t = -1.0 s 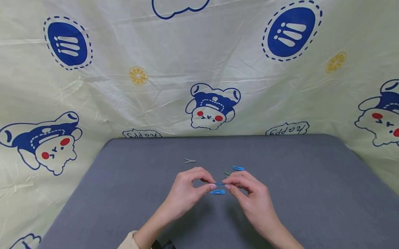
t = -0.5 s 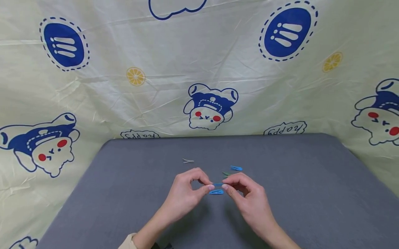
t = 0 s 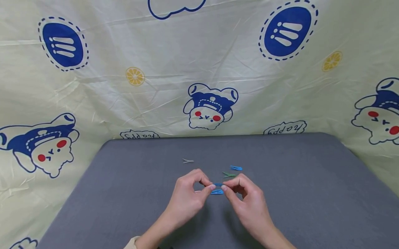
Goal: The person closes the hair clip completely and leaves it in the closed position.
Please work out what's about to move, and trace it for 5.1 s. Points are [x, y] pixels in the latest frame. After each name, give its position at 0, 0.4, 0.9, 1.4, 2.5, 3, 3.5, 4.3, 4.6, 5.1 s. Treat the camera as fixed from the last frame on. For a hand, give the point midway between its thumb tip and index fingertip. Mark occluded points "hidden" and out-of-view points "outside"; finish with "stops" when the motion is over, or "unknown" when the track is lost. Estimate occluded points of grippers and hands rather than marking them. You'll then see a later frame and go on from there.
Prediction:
blue snap hair clip: [219, 185] [220, 181] [220, 181] [221, 181] [231, 183] [232, 182] [234, 188] [236, 191] stops
left hand: [221, 186] [222, 183] [223, 184] [223, 184] [232, 184] [234, 186] [235, 189] [236, 192] [236, 191] [229, 180]
right hand: [228, 185] [231, 181] [232, 182] [231, 181] [240, 184] [242, 184] [243, 186] [245, 190] [245, 188] [246, 182]

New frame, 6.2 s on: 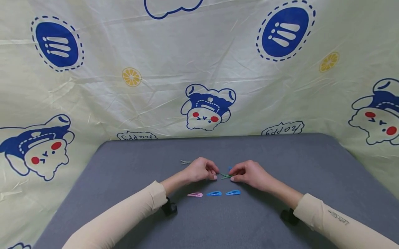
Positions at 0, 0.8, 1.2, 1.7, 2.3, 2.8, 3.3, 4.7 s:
green snap hair clip: [226, 176] [227, 173] [224, 171] [224, 171] [225, 176] [223, 180] [218, 186] [216, 188]
left hand: [224, 175] [220, 173] [218, 171] [214, 171] [214, 177] [216, 181] [222, 186] [219, 188]
right hand: [236, 176] [237, 174] [233, 171] [233, 170] [236, 174] [233, 178] [229, 184] [226, 187]

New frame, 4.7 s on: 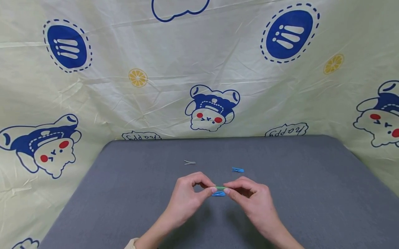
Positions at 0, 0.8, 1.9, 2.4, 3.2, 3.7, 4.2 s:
green snap hair clip: [220, 187] [220, 187] [216, 190] [214, 192] [208, 197] [204, 201] [201, 204]
left hand: [224, 188] [224, 188] [217, 190] [214, 194] [208, 198] [205, 204] [201, 205]
right hand: [230, 187] [231, 187] [226, 189] [222, 190] [216, 197] [214, 202] [211, 205]

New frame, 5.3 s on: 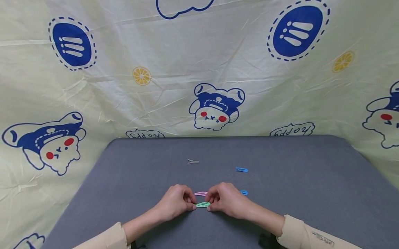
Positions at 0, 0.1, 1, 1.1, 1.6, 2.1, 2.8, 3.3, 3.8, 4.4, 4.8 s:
left hand: [203, 203] [203, 204] [204, 194] [205, 190] [217, 178] [231, 172] [238, 168] [238, 168] [239, 169] [237, 169] [234, 168]
right hand: [213, 205] [214, 205] [216, 203] [218, 201] [234, 189] [250, 178] [254, 168] stops

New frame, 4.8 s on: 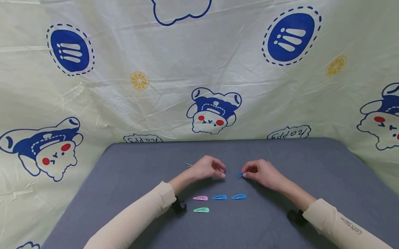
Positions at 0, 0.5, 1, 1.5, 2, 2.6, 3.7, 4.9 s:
blue snap hair clip: [240, 174] [237, 171] [231, 168] [227, 167] [226, 170] [227, 180] [224, 190] [223, 192]
left hand: [231, 171] [227, 169] [224, 168] [221, 164] [218, 170] [219, 182] [227, 191] [225, 193]
right hand: [249, 173] [246, 170] [240, 167] [236, 167] [235, 168] [237, 178] [234, 188] [233, 190]

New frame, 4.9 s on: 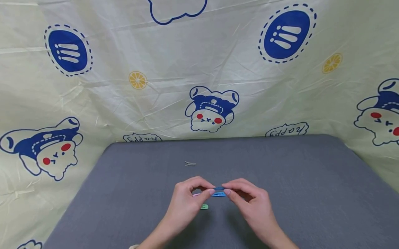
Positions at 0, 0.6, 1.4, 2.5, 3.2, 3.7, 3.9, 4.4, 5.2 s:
blue snap hair clip: [219, 188] [220, 195] [220, 191] [221, 195] [221, 196] [221, 199] [221, 201] [221, 203] [220, 205]
left hand: [223, 189] [222, 195] [223, 192] [223, 195] [221, 198] [221, 201] [221, 203] stops
right hand: [231, 187] [230, 195] [232, 186] [230, 195] [230, 197] [230, 200] [230, 201] [230, 202] [230, 204]

